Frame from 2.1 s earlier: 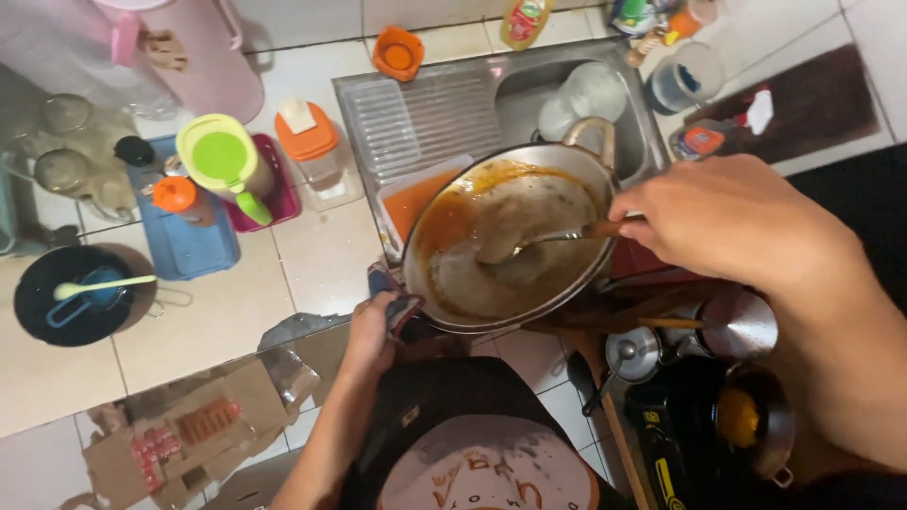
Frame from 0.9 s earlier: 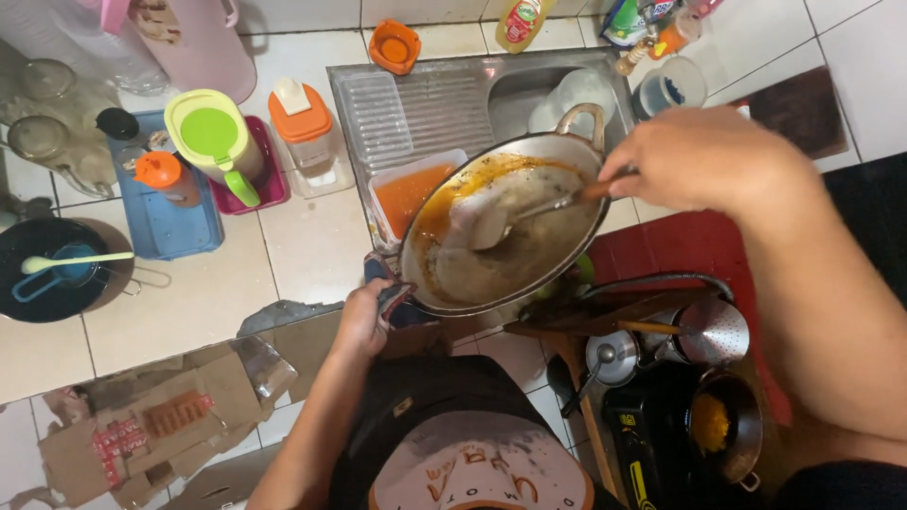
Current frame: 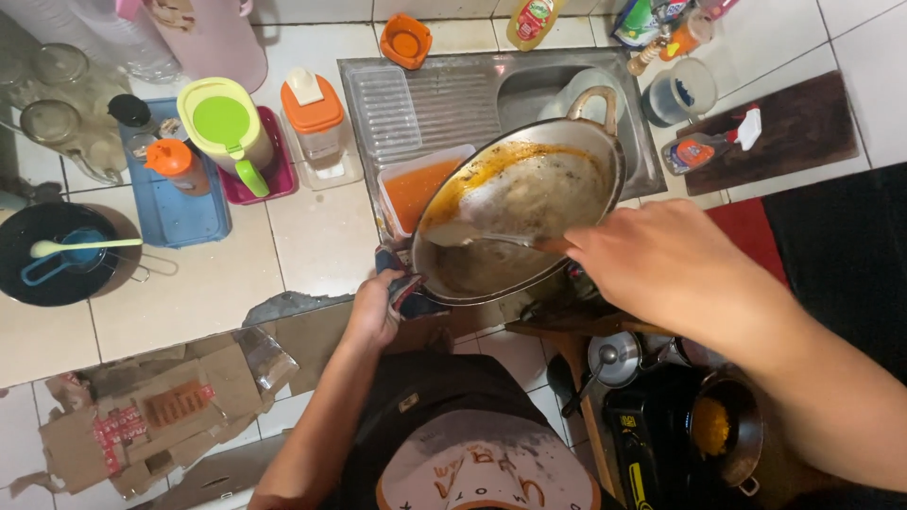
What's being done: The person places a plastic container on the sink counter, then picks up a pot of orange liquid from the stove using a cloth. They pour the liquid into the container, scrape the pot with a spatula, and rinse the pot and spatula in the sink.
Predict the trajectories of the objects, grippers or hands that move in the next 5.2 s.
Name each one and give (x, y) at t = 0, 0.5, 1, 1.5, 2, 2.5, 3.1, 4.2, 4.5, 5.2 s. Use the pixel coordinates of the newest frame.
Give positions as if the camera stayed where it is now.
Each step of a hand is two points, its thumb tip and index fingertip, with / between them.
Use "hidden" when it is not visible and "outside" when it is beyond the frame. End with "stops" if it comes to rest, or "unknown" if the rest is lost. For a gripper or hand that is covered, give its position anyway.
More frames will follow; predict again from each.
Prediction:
metal spatula with wooden handle: (510, 239) (499, 227) (528, 196) (598, 137) (591, 133) (545, 136) (521, 147) (537, 249) (483, 224) (604, 155)
right hand: (583, 249)/(600, 272) (610, 237)/(608, 249) (592, 191)/(583, 185) (688, 116)/(663, 124) (669, 107)/(665, 101) (615, 109)/(606, 111) (589, 125)/(579, 122) (614, 246)/(592, 251) (552, 271)/(544, 251) (704, 155)/(707, 177)

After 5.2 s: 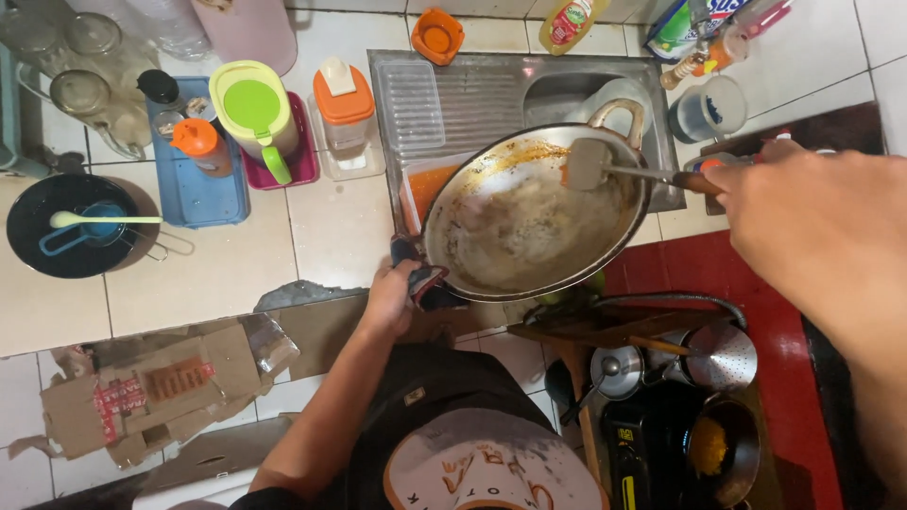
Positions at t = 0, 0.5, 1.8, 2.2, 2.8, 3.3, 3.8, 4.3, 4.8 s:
large metal wok: (537, 213) (541, 218) (546, 233) (541, 237) (537, 230) (543, 231) (546, 233) (545, 229) (548, 222)
metal spatula with wooden handle: (645, 173) (590, 161) (531, 161) (518, 178) (549, 192) (674, 174) (586, 190) (631, 219) (602, 214)
left hand: (414, 262)/(410, 257) (414, 265)/(410, 261) (419, 270)/(423, 273) (423, 269)/(421, 278) (415, 271)/(419, 274) (419, 272)/(426, 271) stops
right hand: (752, 182)/(751, 205) (668, 151)/(661, 148) (601, 169)/(592, 148) (596, 184)/(586, 178) (653, 207)/(603, 186) (780, 204)/(762, 164) (659, 199)/(657, 182) (711, 226)/(706, 208) (685, 221)/(677, 203)

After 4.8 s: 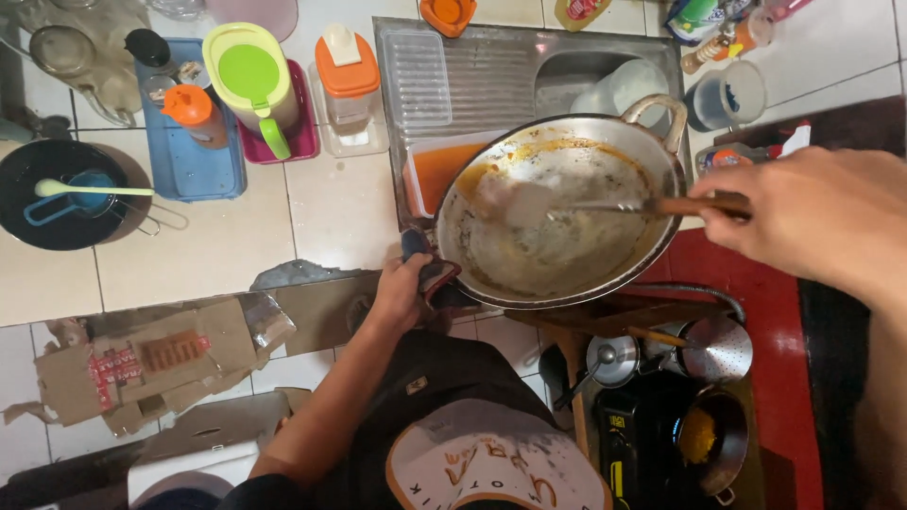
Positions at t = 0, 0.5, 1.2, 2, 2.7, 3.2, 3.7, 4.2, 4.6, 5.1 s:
large metal wok: (560, 211) (562, 202) (564, 207) (565, 221) (615, 233) (638, 213) (617, 177) (607, 140) (594, 135) (609, 133)
metal spatula with wooden handle: (621, 207) (536, 203) (594, 158) (552, 165) (663, 190) (713, 206) (757, 152) (685, 153) (651, 156) (673, 154)
dark blue cloth with red trim: (432, 269) (432, 266) (427, 273) (432, 280) (524, 271) (556, 235) (583, 164) (586, 113) (572, 105) (585, 76)
left hand: (429, 252)/(431, 257) (430, 251)/(434, 255) (426, 254)/(432, 260) (428, 261)/(431, 265) (521, 262)/(509, 291) (558, 235)/(552, 261) (590, 153)/(571, 169) (596, 105)/(570, 118) (580, 99)/(560, 110) (593, 79)/(572, 95)
right hand: (710, 219)/(702, 198) (604, 235)/(619, 223) (697, 145)/(686, 133) (638, 156)/(636, 150) (766, 244)/(760, 230) (793, 265)/(784, 253) (806, 177)/(788, 185) (715, 179)/(699, 182) (665, 184)/(655, 187) (687, 185)/(685, 177)

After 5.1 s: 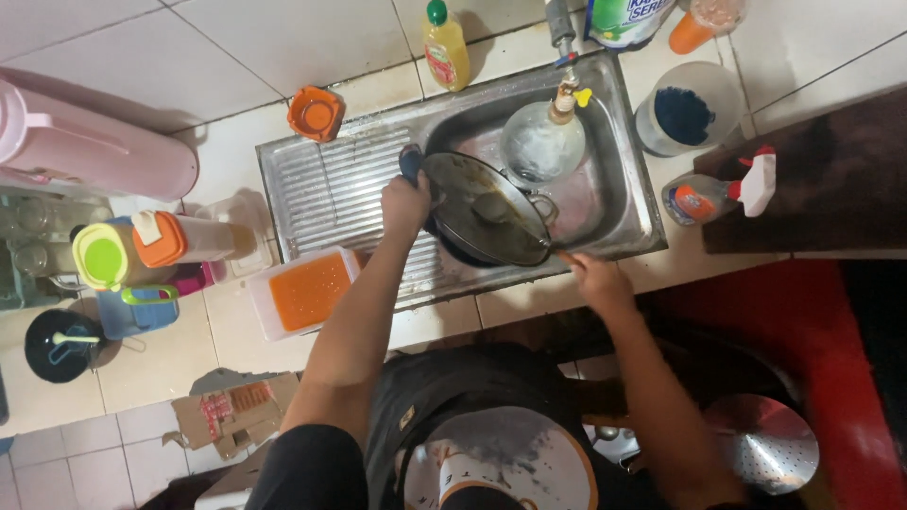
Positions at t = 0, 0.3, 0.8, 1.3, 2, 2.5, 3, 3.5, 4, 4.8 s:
metal spatula with wooden handle: (536, 237) (552, 224) (581, 226) stops
dark blue cloth with red trim: (412, 170) (386, 208) (445, 237) (390, 233) (406, 236) (406, 234) (408, 242) (416, 257) (394, 275) (479, 495)
left hand: (417, 174)/(409, 189) (381, 192)/(374, 210) (442, 225)/(454, 238) (371, 225)/(384, 227) (399, 232)/(409, 242) (400, 236)/(406, 242) (403, 244)/(409, 251) (415, 252)/(417, 256) (398, 267)/(402, 265) (482, 468)/(487, 455)
right hand: (574, 266)/(575, 254) (608, 246)/(604, 238) (543, 164)/(543, 160) (490, 135)/(480, 149) (501, 164)/(493, 164) (477, 193)/(469, 192) (524, 125)/(517, 138) (515, 199)/(505, 200) (521, 241)/(528, 233) outside/(502, 497)

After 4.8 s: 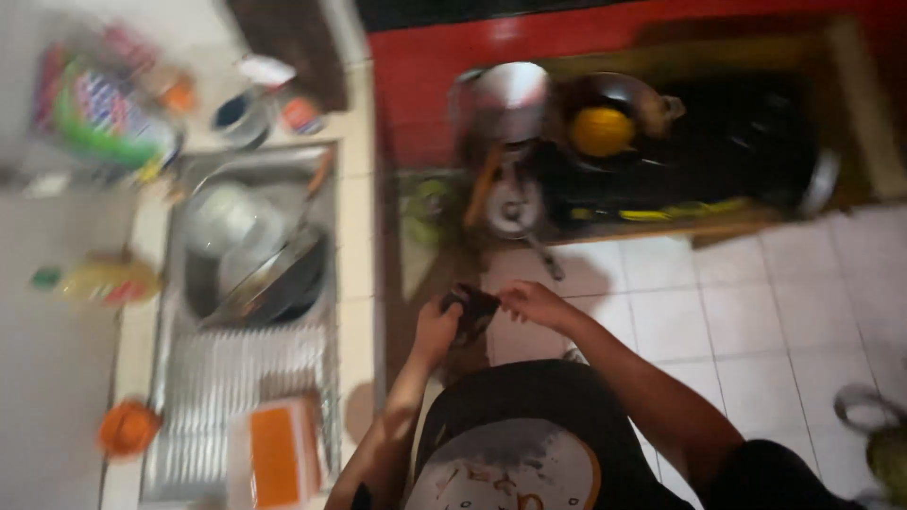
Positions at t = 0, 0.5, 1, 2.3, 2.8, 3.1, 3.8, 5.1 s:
dark blue cloth with red trim: (469, 310) (861, 310) outside outside hidden hidden hidden hidden
left hand: (457, 307)/(455, 304) (868, 294)/(834, 278) outside outside outside (778, 476)/(750, 480) (412, 475)/(402, 472) (323, 414)/(333, 407)
right hand: (501, 298)/(497, 296) (869, 320)/(863, 303) outside outside outside (762, 434)/(752, 441) (388, 431)/(380, 426) (337, 344)/(330, 354)

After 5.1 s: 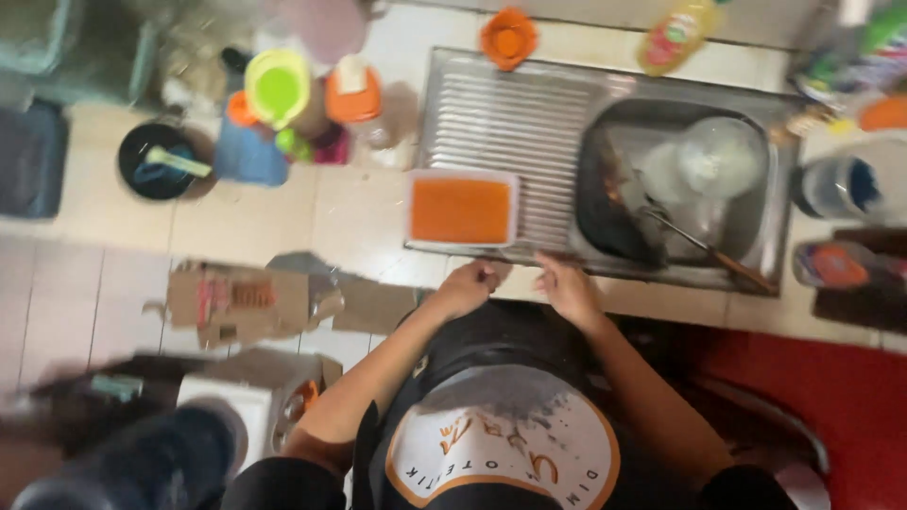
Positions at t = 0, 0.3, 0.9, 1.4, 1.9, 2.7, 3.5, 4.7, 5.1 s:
clear rectangular plastic container: (461, 210) (461, 210) (461, 210) (461, 210) (461, 210) (461, 210) (461, 210) (468, 183) (465, 118)
left hand: (492, 275)/(492, 276) (612, 267)/(603, 267) (606, 228)/(607, 227) (616, 172)/(642, 177) (644, 230)/(638, 244) (407, 256)/(417, 252) (387, 226)/(400, 223) (415, 199)/(413, 199) (448, 158)/(447, 162)
right hand: (546, 273)/(535, 259) (659, 261)/(658, 275) (679, 166)/(678, 169) (666, 177)/(657, 165) (669, 174)/(677, 166) (498, 276)/(489, 265) (393, 250)/(386, 253) (511, 155)/(512, 142) (473, 60)/(473, 53)

